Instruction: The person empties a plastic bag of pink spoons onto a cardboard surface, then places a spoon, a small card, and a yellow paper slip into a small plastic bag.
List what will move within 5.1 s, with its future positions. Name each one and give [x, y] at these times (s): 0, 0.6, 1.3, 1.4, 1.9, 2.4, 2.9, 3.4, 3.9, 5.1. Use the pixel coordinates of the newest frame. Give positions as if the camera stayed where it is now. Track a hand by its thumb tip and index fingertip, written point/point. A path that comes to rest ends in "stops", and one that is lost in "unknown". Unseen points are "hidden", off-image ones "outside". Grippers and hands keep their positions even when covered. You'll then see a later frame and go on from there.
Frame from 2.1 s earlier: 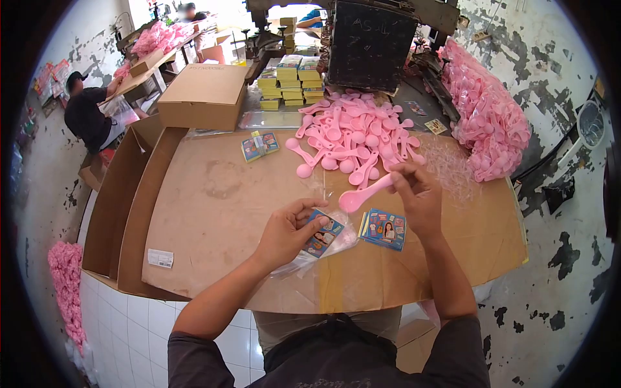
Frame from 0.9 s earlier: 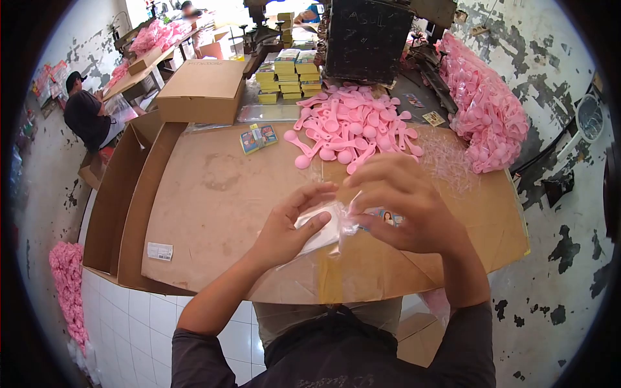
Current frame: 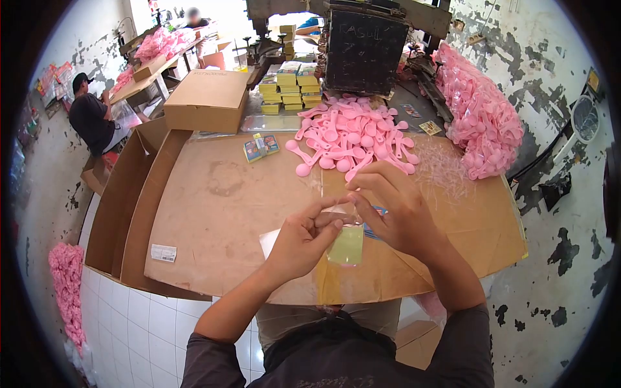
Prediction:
pink plastic spoon: [345, 248] [342, 241] [339, 234] [340, 235] [339, 232] [338, 234] [335, 229] [156, 148] hidden hidden
blue picture card with yellow back: [346, 243] [343, 251] [335, 223] [337, 224] [336, 223] [336, 223] [332, 220] [148, 167] hidden hidden
small clear plastic bag: [345, 238] [343, 244] [335, 222] [337, 223] [336, 222] [336, 222] [332, 220] [150, 161] hidden hidden
blue picture card with yellow back: [376, 223] [376, 223] [376, 223] [376, 223] [376, 223] [376, 223] [376, 223] [376, 223] [387, 213] [347, 201]
left hand: [338, 222]/[345, 203] [343, 232]/[344, 206] [332, 191]/[340, 197] [332, 192]/[340, 196] [321, 205]/[326, 197] [319, 209]/[325, 202] [316, 205]/[319, 196] [161, 192]/[173, 174] [321, 219]/[315, 210] [328, 218]/[329, 206]
right hand: [356, 199]/[357, 189] [360, 193]/[363, 182] [374, 207]/[367, 190] [353, 210]/[346, 197] [354, 201]/[348, 197] [358, 208]/[350, 201] [346, 219]/[339, 204] [386, 207]/[385, 192] [387, 209]/[385, 202] [356, 212]/[350, 195]

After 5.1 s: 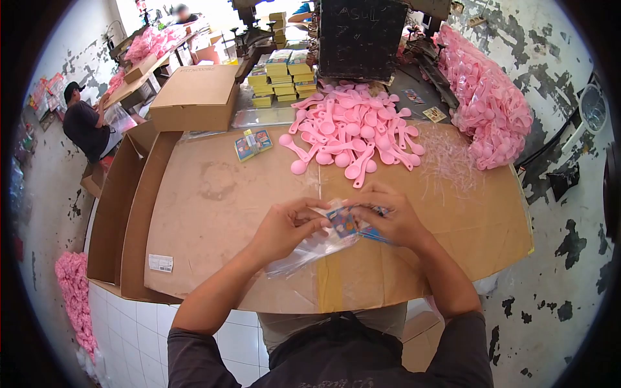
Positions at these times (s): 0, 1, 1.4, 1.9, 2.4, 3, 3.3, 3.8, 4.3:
pink plastic spoon: hidden hidden hidden [394, 172] [394, 172] [391, 172] [380, 178] [353, 186] [313, 250]
blue picture card with yellow back: [343, 221] [308, 225] [311, 229] [311, 230] [314, 234] [315, 234] [315, 239] [316, 242] [312, 247]
left hand: [326, 223]/[327, 209] [316, 209]/[319, 200] [317, 212]/[320, 201] [317, 212]/[320, 202] [319, 212]/[321, 203] [316, 211]/[321, 203] [320, 215]/[327, 207] stops
right hand: [357, 215]/[350, 197] [364, 173]/[369, 148] [370, 181]/[368, 169] [414, 158]/[411, 153] [422, 162]/[419, 157] [395, 177]/[395, 166] [377, 186]/[374, 164] [357, 182]/[368, 148] [345, 203]/[341, 193]

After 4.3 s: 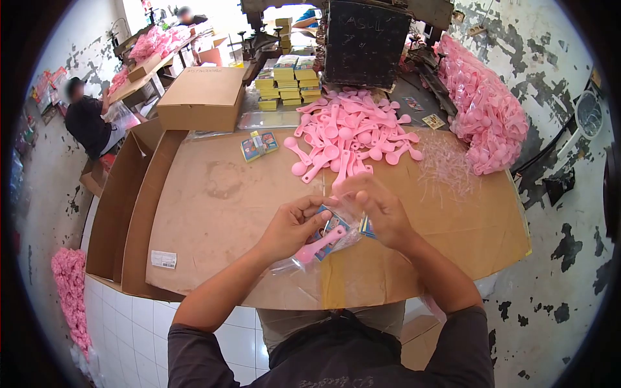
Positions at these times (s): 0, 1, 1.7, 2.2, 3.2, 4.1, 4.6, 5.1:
pink plastic spoon: [319, 245] [360, 260] hidden hidden hidden [334, 238] [339, 242] [345, 243]
blue picture card with yellow back: [330, 231] [357, 245] [346, 253] [328, 242] [346, 221] [339, 224] [342, 225] [346, 228]
small clear plastic bag: [316, 244] [355, 240] [346, 247] [328, 239] [346, 220] [339, 223] [342, 225] [346, 228]
left hand: [329, 214]/[337, 205] [338, 217]/[343, 199] [343, 228]/[346, 199] [317, 210]/[314, 183] [332, 203]/[335, 193] [328, 206]/[333, 200] [328, 203]/[334, 196] [325, 211]/[335, 200]
right hand: [351, 202]/[347, 191] [360, 199]/[353, 185] [356, 209]/[361, 196] [467, 161]/[468, 141] [360, 205]/[351, 195] [357, 205]/[353, 199] [359, 205]/[355, 201] [364, 207]/[355, 203]

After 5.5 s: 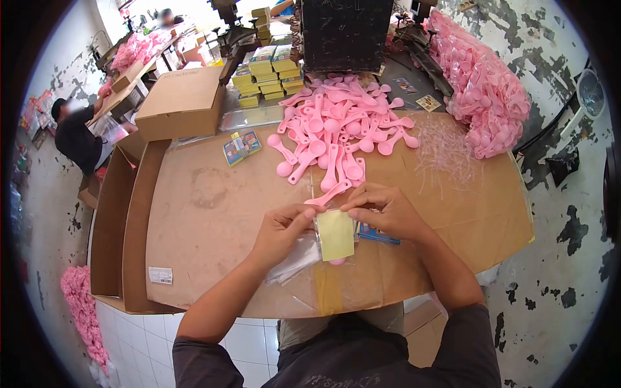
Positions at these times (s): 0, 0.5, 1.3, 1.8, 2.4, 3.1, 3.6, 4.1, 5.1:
pink plastic spoon: [352, 166] [352, 166] [352, 166] [352, 166] [352, 166] [352, 166] [368, 187] [359, 195] [331, 232]
blue picture card with yellow back: [378, 233] [378, 233] [382, 228] [383, 219] [356, 198] [329, 232] [314, 241] [323, 251] [320, 247]
small clear plastic bag: hidden hidden [309, 245] [308, 242] [312, 246] [307, 252] [304, 252] [311, 265] [310, 263]
left hand: [311, 214]/[322, 210] [312, 211]/[318, 199] [301, 227]/[295, 206] [309, 220]/[304, 216] [318, 223]/[316, 203] [319, 225]/[315, 198] [313, 218]/[314, 206] [327, 232]/[330, 217] [324, 229]/[328, 206]
right hand: [353, 215]/[344, 209] [350, 226]/[338, 207] [391, 219]/[388, 204] [399, 202]/[392, 188] [375, 196]/[366, 182] [344, 226]/[340, 214] [376, 194]/[370, 176] [357, 195]/[362, 155] [348, 214]/[346, 188]

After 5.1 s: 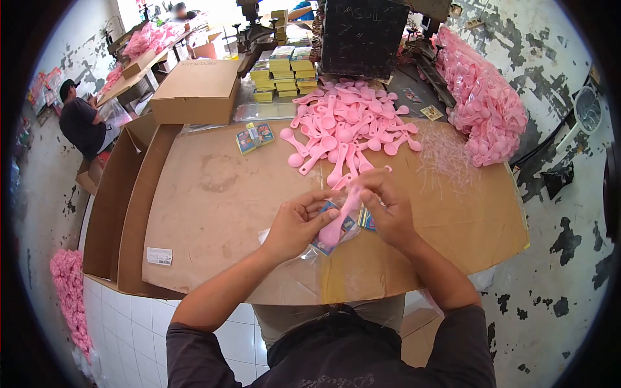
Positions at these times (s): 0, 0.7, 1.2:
pink plastic spoon: [341, 217] [351, 210] hidden
blue picture card with yellow back: [332, 228] [360, 219] [341, 243]
small clear plastic bag: [320, 244] [354, 215] [340, 242]
left hand: [336, 212]/[340, 193] [337, 229]/[341, 189] [339, 215]/[342, 194]
right hand: [359, 199]/[359, 174] [364, 195]/[354, 187] [371, 178]/[368, 166]

